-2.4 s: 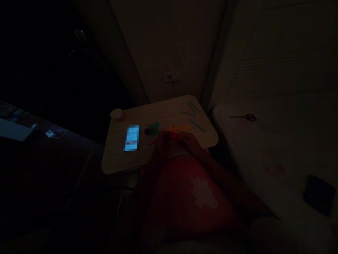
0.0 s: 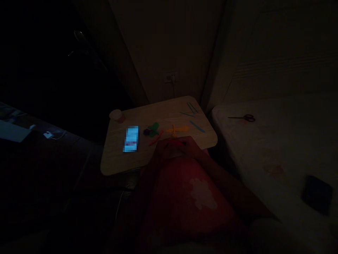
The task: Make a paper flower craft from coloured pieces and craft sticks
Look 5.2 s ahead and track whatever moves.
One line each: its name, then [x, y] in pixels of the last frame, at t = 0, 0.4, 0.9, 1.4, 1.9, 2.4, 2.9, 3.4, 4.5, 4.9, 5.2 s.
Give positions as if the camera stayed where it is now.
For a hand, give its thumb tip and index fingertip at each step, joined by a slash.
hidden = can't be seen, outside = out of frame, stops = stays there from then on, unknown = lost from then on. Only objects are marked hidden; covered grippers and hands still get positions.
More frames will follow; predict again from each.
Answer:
red paper piece: [175, 143] [174, 142] [172, 141] [171, 141] [172, 142] [173, 141] [182, 134] [173, 140] stops
left hand: [175, 142]/[179, 145] [172, 139]/[176, 145] [169, 138]/[168, 140] [173, 142]/[169, 147] [170, 140]/[172, 141] [172, 141]/[173, 142] [171, 143]/[172, 144] [172, 141]/[172, 142] [171, 139]/[169, 135] [173, 140]/[172, 142] [175, 142]/[173, 144]
right hand: [173, 146]/[174, 148] [174, 144]/[176, 147] [177, 138]/[178, 145] [175, 142]/[176, 142] [173, 144]/[173, 142] [174, 144]/[175, 142] [184, 131]/[184, 132] [176, 140]/[176, 139] [175, 140]/[174, 139] [174, 142]/[175, 140] [176, 141]/[179, 143]

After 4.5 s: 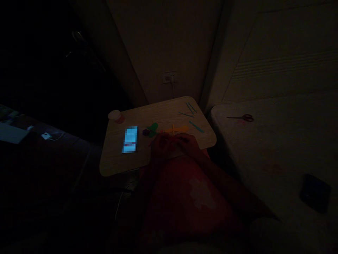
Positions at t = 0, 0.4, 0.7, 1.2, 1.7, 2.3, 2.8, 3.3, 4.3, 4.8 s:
left hand: [170, 139]/[169, 136] [172, 140]/[171, 142] [174, 142]/[172, 145] [175, 142]/[172, 139] [173, 142]/[169, 147] [171, 141]/[171, 144] [178, 145]/[175, 144] [172, 142]/[174, 147] [174, 142]/[174, 147] [175, 144]/[177, 139]
right hand: [174, 140]/[173, 140] [173, 143]/[174, 140] [175, 142]/[178, 143] [175, 139]/[176, 140] [170, 151]/[171, 139] [173, 143]/[173, 143] [175, 140]/[172, 146] [171, 147]/[171, 147] [173, 146]/[171, 147] [176, 140]/[177, 145]

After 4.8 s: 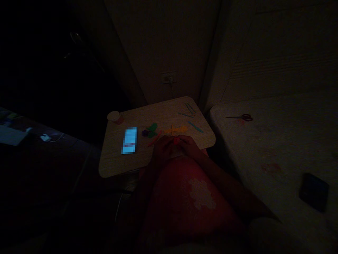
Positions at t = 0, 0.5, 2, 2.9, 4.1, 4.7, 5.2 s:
left hand: [175, 144]/[177, 139] [173, 142]/[175, 140] [172, 143]/[172, 144] stops
right hand: [175, 140]/[177, 146] [174, 142]/[174, 148] [172, 143]/[173, 149] [173, 142]/[173, 146] [172, 146]/[173, 140] [175, 141]/[175, 145] [173, 146]/[171, 147]

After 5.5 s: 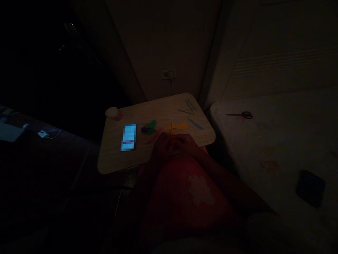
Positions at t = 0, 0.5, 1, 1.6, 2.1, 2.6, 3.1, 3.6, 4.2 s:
right hand: [171, 142]/[169, 141] [173, 139]/[173, 143] [170, 143]/[172, 141] [174, 140]/[172, 138] [173, 140]/[171, 141] [174, 139]/[174, 144] [173, 140]/[174, 147] [174, 140]/[173, 143] [172, 144]/[170, 146]

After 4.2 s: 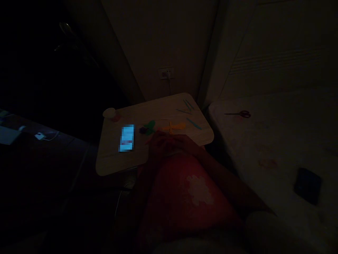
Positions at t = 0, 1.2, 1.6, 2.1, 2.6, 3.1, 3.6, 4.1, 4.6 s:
left hand: [170, 139]/[170, 141] [172, 142]/[176, 137] [171, 141]/[174, 130] [173, 142]/[175, 141] [169, 140]/[171, 141] [173, 144]/[174, 140] [173, 142]/[175, 142] [174, 142]/[174, 138] [167, 137]/[168, 140]
right hand: [171, 144]/[169, 146] [169, 141]/[170, 145] [172, 138]/[173, 144] [173, 140]/[176, 148] [172, 139]/[176, 146] [174, 141]/[179, 149] [170, 140]/[173, 147] [172, 139]/[175, 148] [172, 139]/[172, 143]

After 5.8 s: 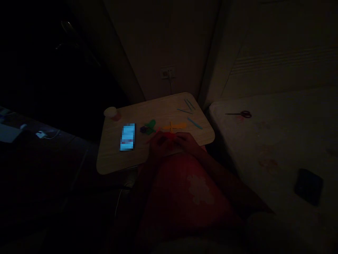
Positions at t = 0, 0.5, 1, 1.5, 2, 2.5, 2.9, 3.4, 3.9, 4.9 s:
left hand: [171, 138]/[169, 138] [171, 139]/[171, 140] [171, 139]/[171, 144] [170, 139]/[169, 143] [170, 140]/[170, 147] [167, 135]/[168, 136] [170, 138]/[168, 142] [168, 136]/[164, 134] [171, 138]/[171, 139] [169, 138]/[167, 138]
right hand: [172, 139]/[171, 143] [170, 145]/[170, 144] [171, 143]/[172, 145] [171, 142]/[172, 145] [172, 142]/[175, 146] [173, 140]/[173, 138] [172, 140]/[173, 140] [172, 142]/[174, 139] [172, 143]/[173, 134] [171, 143]/[171, 140]

